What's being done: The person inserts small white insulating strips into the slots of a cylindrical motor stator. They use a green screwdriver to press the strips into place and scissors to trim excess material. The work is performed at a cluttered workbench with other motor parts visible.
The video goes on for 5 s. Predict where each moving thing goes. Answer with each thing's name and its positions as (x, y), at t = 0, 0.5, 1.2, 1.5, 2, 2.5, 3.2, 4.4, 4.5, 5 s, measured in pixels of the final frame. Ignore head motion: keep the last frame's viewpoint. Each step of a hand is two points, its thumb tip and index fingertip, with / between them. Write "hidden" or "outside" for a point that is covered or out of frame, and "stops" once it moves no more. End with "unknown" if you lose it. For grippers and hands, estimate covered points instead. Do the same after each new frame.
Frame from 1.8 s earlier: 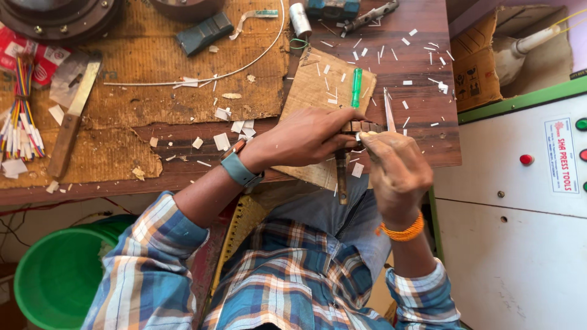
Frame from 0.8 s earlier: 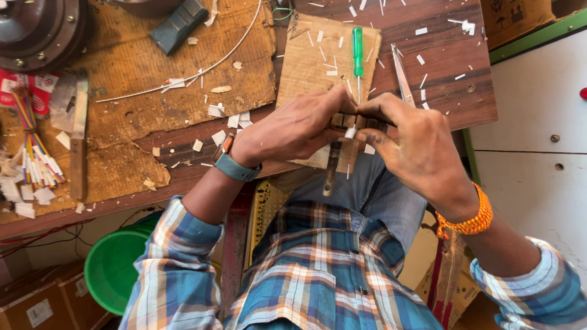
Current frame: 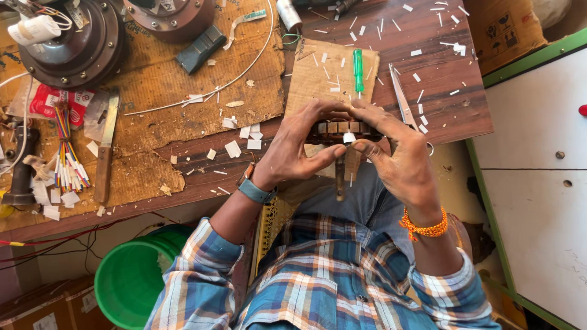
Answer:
motor stator with copper windings and shaft: (343, 130) (349, 133) (351, 134) (351, 132) (350, 135) (355, 141) (341, 134) (348, 133) (346, 123) (348, 130)
small folded white insulating strip: (349, 138) (351, 141) (356, 142) (357, 141) (355, 143) (357, 151) (342, 142) (351, 141) (358, 130) (355, 137)
left hand: (344, 148)/(343, 108) (348, 147)/(340, 122) (355, 149)/(346, 124) (356, 146)/(347, 122) (355, 148)/(345, 126) (353, 163)/(358, 128) (345, 152)/(343, 115) (359, 157)/(357, 116) (353, 148)/(337, 96) (354, 140)/(342, 113)
right hand: (351, 147)/(354, 108) (350, 149)/(355, 111) (354, 148)/(358, 115) (355, 145)/(358, 114) (355, 148)/(356, 116) (364, 154)/(364, 121) (356, 144)/(352, 106) (363, 139)/(364, 107) (366, 129)/(364, 101) (357, 135)/(362, 107)

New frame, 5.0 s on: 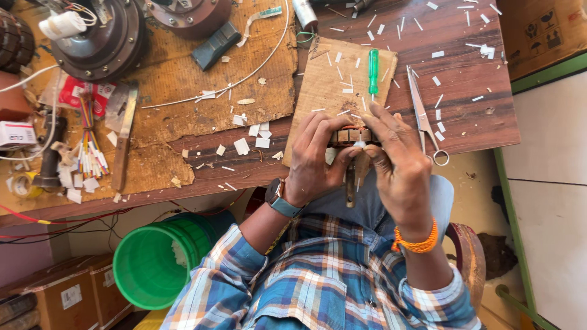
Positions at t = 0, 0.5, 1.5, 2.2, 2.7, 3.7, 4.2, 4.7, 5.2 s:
motor stator with copper windings and shaft: (353, 137) (355, 136) (360, 138) (357, 151) (357, 153) (359, 145) (348, 94) (346, 105) (349, 105)
green screwdriver: (373, 80) (373, 80) (373, 80) (373, 80) (373, 80) (373, 80) (376, 63) (470, 91) (418, 126)
left hand: (359, 146)/(348, 119) (366, 145)/(347, 123) (360, 147)/(352, 123) (354, 165)/(362, 139) (354, 171)/(349, 133) (352, 164)/(358, 130) (339, 114)/(348, 85) (345, 132)/(348, 96) (349, 129)/(356, 96)
right hand: (362, 142)/(368, 114) (371, 137)/(367, 111) (373, 152)/(380, 114) (372, 166)/(371, 129) (380, 165)/(376, 129) (374, 154)/(374, 123) (370, 70)/(387, 31) (487, 87)/(499, 55) (406, 122)/(460, 97)

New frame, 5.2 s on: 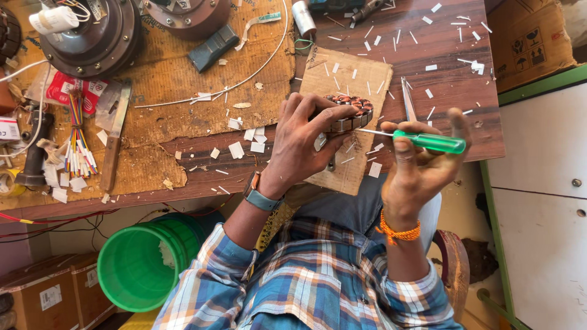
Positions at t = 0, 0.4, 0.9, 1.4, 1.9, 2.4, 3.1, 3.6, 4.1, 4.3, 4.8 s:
motor stator with copper windings and shaft: (345, 116) (346, 115) (342, 116) (342, 118) (340, 116) (341, 115) (338, 113) (335, 115) (338, 113) (337, 114) (331, 123)
green screwdriver: (411, 139) (402, 145) (381, 162) (406, 132) (391, 126) (397, 127) (415, 143) (411, 145) (395, 155) (378, 168) (416, 103)
left hand: (344, 139)/(352, 107) (357, 135)/(355, 107) (349, 134)/(347, 110) (350, 137)/(356, 98) (352, 138)/(356, 107) (354, 137)/(357, 105) (327, 126)/(336, 104) (336, 132)/(350, 96) (345, 131)/(364, 105) (344, 129)/(360, 104) (225, 127)/(219, 117)
right hand: (399, 135)/(451, 113) (385, 144)/(410, 136) (367, 154)/(375, 146) (396, 127)/(402, 115) (374, 118)/(384, 110) (386, 116)/(394, 107) (416, 140)/(416, 131) (407, 139)/(411, 129) (384, 146)/(395, 138) (362, 160)/(381, 152) (424, 95)/(415, 107)

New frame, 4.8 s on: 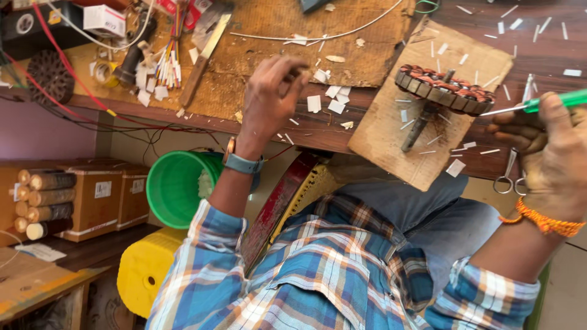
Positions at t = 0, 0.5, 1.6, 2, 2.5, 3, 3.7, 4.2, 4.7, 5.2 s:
green screwdriver: (541, 105) (534, 124) (503, 100) stops
steel scissors: (519, 142) (519, 142) (519, 142) (519, 142) (516, 136) (519, 154) (424, 229) (428, 228) (430, 225) (425, 224)
white insulating paper piece: (314, 104) (289, 99) (356, 196) (377, 199) (410, 215) (449, 207) (451, 194) (448, 194) (448, 192) (440, 192)
left hand: (310, 75)/(307, 63) (293, 109)/(285, 91) (351, 198)/(355, 183) (375, 202)/(376, 195) (409, 218)/(407, 214) (443, 204)/(455, 205) (449, 188)/(449, 186) (447, 188)/(449, 184) (447, 186)/(448, 182) (442, 183)/(442, 181)
right hand: (552, 99)/(531, 112) (537, 115)/(523, 116) (366, 200)/(363, 192) (380, 201)/(381, 197) (504, 163)/(523, 161) (494, 193)/(537, 169) (395, 272)/(395, 231) (397, 270)/(397, 233) (394, 269)/(398, 230) (398, 262)/(396, 238)

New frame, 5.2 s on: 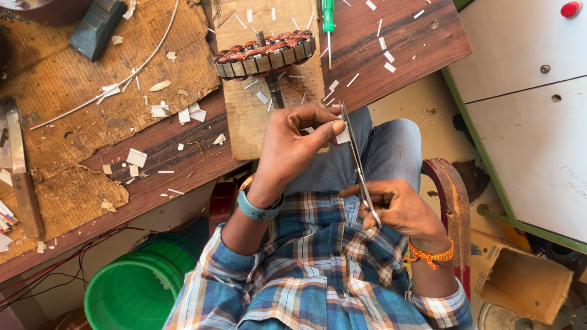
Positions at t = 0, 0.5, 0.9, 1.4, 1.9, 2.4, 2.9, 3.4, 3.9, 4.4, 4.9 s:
steel scissors: (358, 168) (475, 132) (462, 131) (471, 149) (507, 169) (371, 146) (357, 170) (352, 159) (392, 138) (360, 157) (356, 162)
white insulating paper piece: (342, 134) (359, 134) (386, 152) (402, 160) (410, 157) (350, 128) (346, 132) (339, 126) (332, 100) (349, 119) (342, 129)
left hand: (339, 125)/(340, 123) (363, 141)/(375, 113) (381, 159)/(388, 150) (395, 158)/(390, 154) (400, 166)/(413, 148) (346, 123)/(347, 111) (341, 126)/(344, 120) (334, 122)/(337, 113) (322, 104)/(324, 100) (339, 119)/(341, 107) (337, 126)/(338, 123)
right hand: (359, 217)/(346, 196) (413, 174)/(403, 139) (395, 152)/(401, 132) (392, 154)/(401, 148) (415, 157)/(434, 149) (356, 207)/(341, 166) (354, 235)/(334, 191) (351, 225)/(332, 185) (367, 202)/(354, 172) (347, 215)/(336, 173) (353, 223)/(344, 194)

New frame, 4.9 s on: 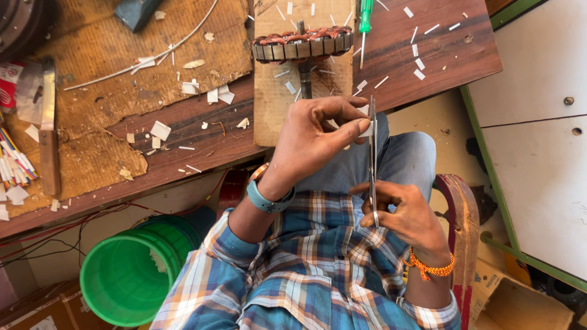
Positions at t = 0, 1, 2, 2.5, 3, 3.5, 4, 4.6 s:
steel scissors: (373, 163) (389, 151) (375, 166) (427, 143) (443, 32) (440, 37) stops
white insulating paper piece: (366, 126) (368, 117) (377, 139) (342, 94) (351, 92) (367, 110) (386, 116) (385, 128)
left hand: (361, 122)/(362, 121) (359, 113)/(362, 108) (372, 135)/(373, 132) (335, 93)/(342, 84) (339, 92)/(347, 84) (357, 113)/(357, 107) (374, 126)/(380, 108) (373, 130)/(375, 123)
right hand: (363, 225)/(356, 196) (357, 208)/(351, 170) (354, 234)/(344, 188) (380, 196)/(382, 172) (460, 73)/(459, 61) (370, 113)/(372, 99) (394, 115)/(398, 104) (386, 128)/(398, 120)

